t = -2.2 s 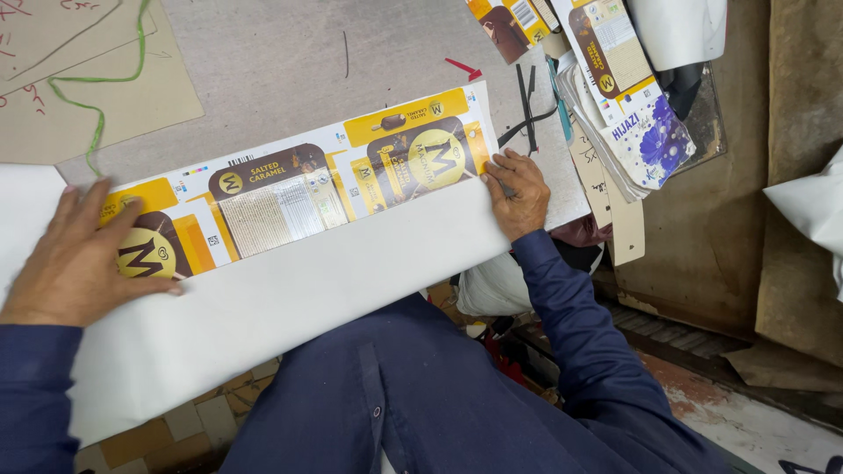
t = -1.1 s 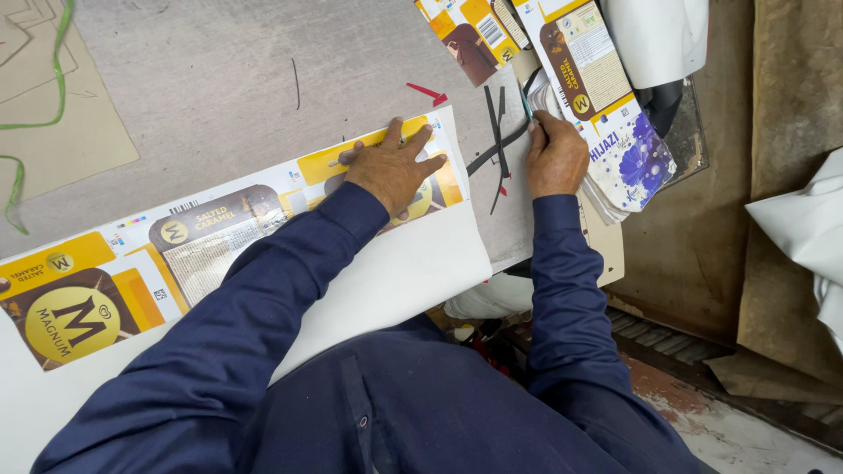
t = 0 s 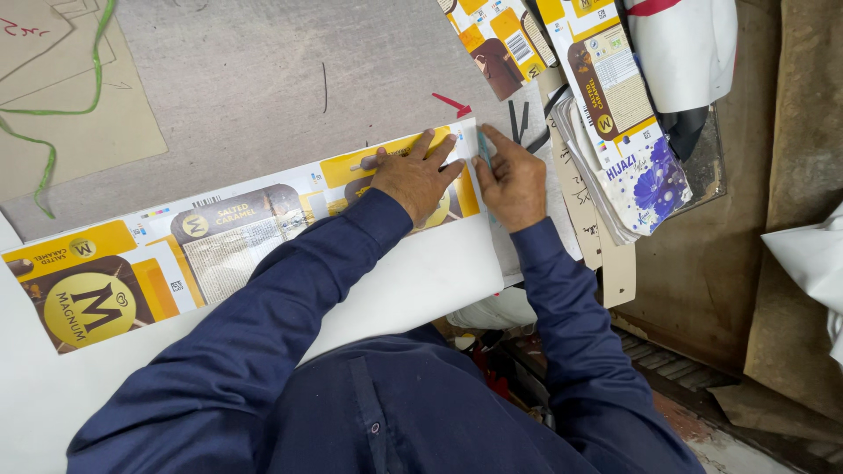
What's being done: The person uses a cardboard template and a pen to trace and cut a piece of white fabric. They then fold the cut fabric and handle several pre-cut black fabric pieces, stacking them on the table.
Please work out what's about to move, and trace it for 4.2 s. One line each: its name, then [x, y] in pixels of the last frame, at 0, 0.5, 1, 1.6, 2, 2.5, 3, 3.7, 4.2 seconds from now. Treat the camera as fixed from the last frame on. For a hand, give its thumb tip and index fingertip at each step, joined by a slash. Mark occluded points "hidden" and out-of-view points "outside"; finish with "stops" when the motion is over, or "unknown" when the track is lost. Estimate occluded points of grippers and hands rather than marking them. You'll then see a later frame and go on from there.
yellow Magnum cardboard template: [250, 237] [252, 243] [251, 240] [291, 218] [294, 216] [266, 222] [219, 251] [219, 231] [238, 235]
teal utility knife: [483, 147] [473, 147] [517, 259] [474, 213] [483, 209] [234, 148] [1, 208] outside hidden
large white fabric sheet: [53, 388] [53, 388] [53, 388] [53, 388] [53, 388] [53, 388] outside outside outside
left hand: [433, 193]/[461, 164] [430, 198]/[459, 164] [422, 218]/[451, 157] [140, 305]/[64, 244] [141, 299]/[72, 238] [138, 266]/[103, 230] [153, 269]/[113, 236] [166, 269]/[111, 234] [207, 267]/[132, 236]
right hand: [478, 163]/[486, 128] [470, 155]/[471, 132] [513, 261]/[508, 241] [460, 203]/[471, 183] [467, 202]/[476, 182] [214, 157]/[220, 146] outside outside outside

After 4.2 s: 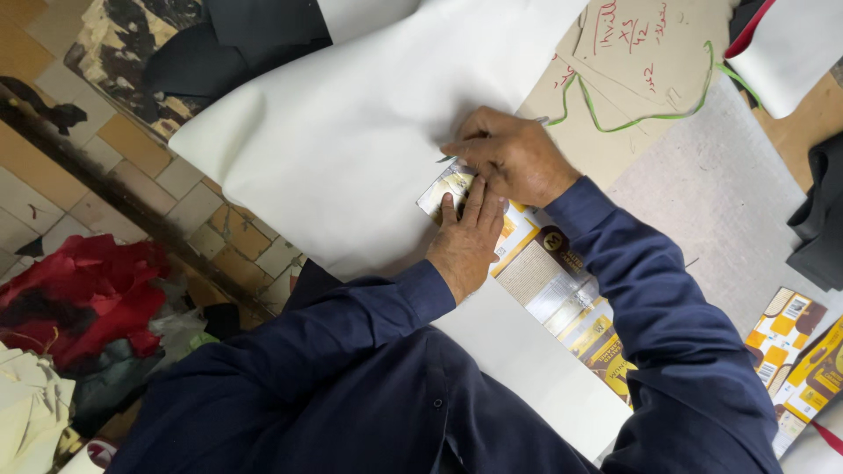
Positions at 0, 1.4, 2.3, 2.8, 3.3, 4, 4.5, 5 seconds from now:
yellow Magnum cardboard template: [553, 283] [543, 280] [562, 288] [560, 293] [549, 284] [550, 312] [559, 291] [597, 283]
thin silver pen: [494, 140] [499, 134] [456, 249] [477, 280] [559, 372] hidden hidden hidden
left hand: [495, 257]/[499, 197] [492, 254]/[493, 192] [449, 191]/[506, 205] [495, 211]/[519, 233] [498, 241]/[542, 257] [546, 298]/[590, 320] [480, 263]/[477, 200] [464, 252]/[441, 178]
right hand: [470, 163]/[442, 153] [509, 134]/[505, 127] [455, 257]/[455, 239] [424, 238]/[422, 214] [515, 323]/[515, 312] [646, 450]/[646, 440] [621, 387]/[673, 393] [721, 413]/[724, 402]

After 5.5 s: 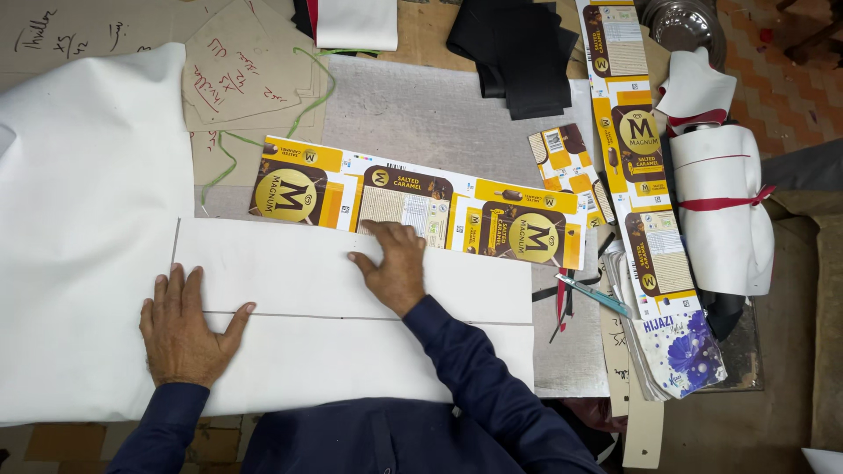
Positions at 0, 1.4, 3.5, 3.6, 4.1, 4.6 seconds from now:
rectangular white fabric strip: [353, 271] [345, 287] hidden hidden hidden hidden
bundle of white and red fabric pieces: [722, 207] [722, 207] [733, 175] [759, 188] [578, 198] [377, 253]
red fabric tie strip: [727, 201] [727, 201] [735, 209] [761, 214] [626, 275] [377, 266]
stack of black fabric pieces: hidden hidden hidden hidden [527, 152] [503, 255]
left hand: [251, 305]/[194, 271] [238, 313]/[193, 275] [241, 296]/[200, 262] [240, 294]/[200, 261] [228, 312]/[184, 280] [316, 310]/[322, 288]
right hand: [351, 259]/[365, 224] [359, 281]/[369, 256] [708, 229]/[772, 201] [734, 233]/[799, 212] [604, 297]/[638, 257] [380, 312]/[378, 263]

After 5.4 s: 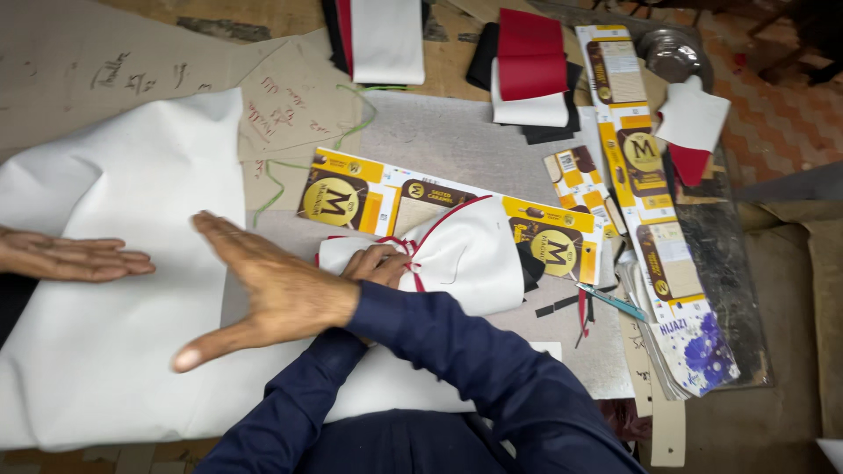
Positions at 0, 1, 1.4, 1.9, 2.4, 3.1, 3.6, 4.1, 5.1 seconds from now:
bundle of white and red fabric pieces: [428, 261] [427, 264] [418, 272] [420, 271] [417, 276] [419, 274] [419, 273] [427, 281] [425, 284]
red fabric tie strip: [414, 263] [411, 274] [423, 273] [424, 269] [425, 279] [422, 275] [424, 273] [435, 224] [419, 400]
stack of black fabric pieces: [529, 266] [535, 270] [542, 265] [545, 270] [539, 270] [523, 264] [527, 263] [533, 267] [520, 225]
left hand: [403, 278]/[408, 256] [399, 278]/[406, 263] [406, 277]/[408, 264] [411, 273]/[409, 256] [412, 274]/[403, 248] [415, 276]/[391, 240] [416, 278]/[395, 248] [410, 268]/[407, 237] [411, 281]/[380, 251]
right hand: [199, 364]/[211, 226] [137, 289]/[142, 259] [423, 258]/[422, 248] [416, 285]/[418, 266] [430, 275]/[423, 245] [424, 260]/[424, 254] [422, 260]/[425, 258] [458, 231]/[464, 222] [453, 295]/[474, 277]

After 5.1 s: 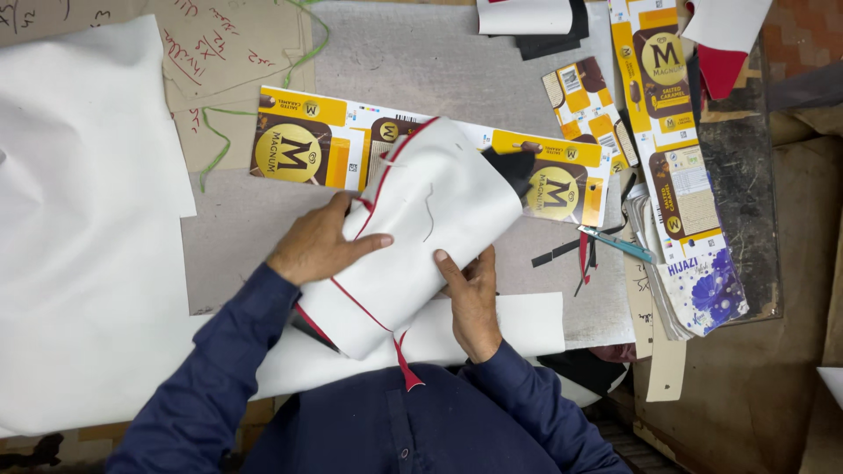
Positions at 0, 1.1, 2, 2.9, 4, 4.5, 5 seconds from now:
bundle of white and red fabric pieces: [408, 237] [378, 196] [434, 201] [427, 187] [376, 279] [357, 293] [338, 320]
stack of black fabric pieces: [511, 169] [294, 101] [323, 119] stops
left hand: [388, 240]/[353, 205] [394, 260]/[388, 242] [395, 279]/[418, 177] [423, 240]/[395, 200] [277, 362]/[273, 331] [255, 337]/[277, 331] [274, 357]/[276, 333]
right hand: [437, 253]/[462, 228] [442, 261]/[427, 222] [464, 192]/[480, 165] [456, 154]/[470, 143] [405, 219]/[437, 153] [433, 252]/[439, 236] [368, 321]/[366, 265]

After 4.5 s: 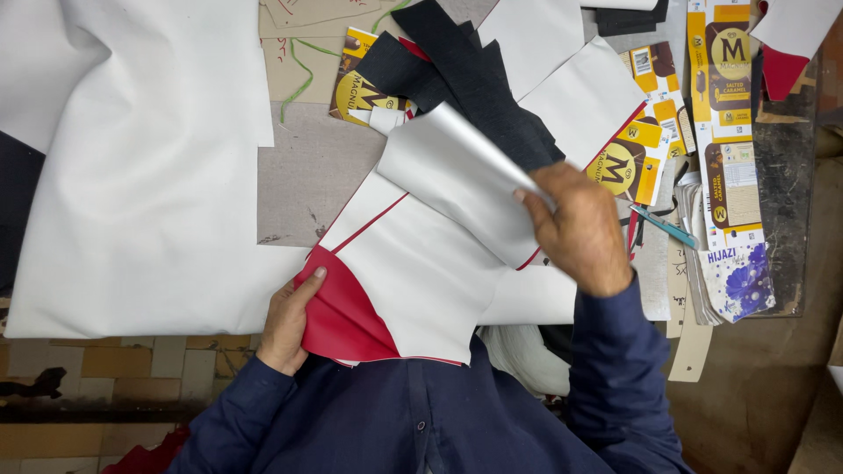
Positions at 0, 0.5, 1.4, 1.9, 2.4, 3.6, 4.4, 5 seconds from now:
bundle of white and red fabric pieces: [428, 237] [400, 267] [408, 261] [409, 247] [415, 247] [399, 305] [383, 323] [388, 332]
stack of black fabric pieces: [461, 86] [461, 86] [458, 97] [471, 76] [476, 75] [420, 192] [394, 225] [404, 233]
left hand: [318, 271]/[332, 271] [333, 293]/[331, 273] [337, 294]/[333, 271] [341, 298]/[331, 271] [335, 305]/[330, 270] [330, 305]/[329, 273] [328, 303]/[329, 270] [398, 341]/[384, 293]
right hand: [518, 200]/[526, 185] [436, 265]/[447, 208] [488, 190]/[506, 107] [493, 168]/[518, 108] [491, 164]/[519, 111] [462, 274]/[458, 192] [416, 336]/[441, 248] [493, 308]/[521, 275]

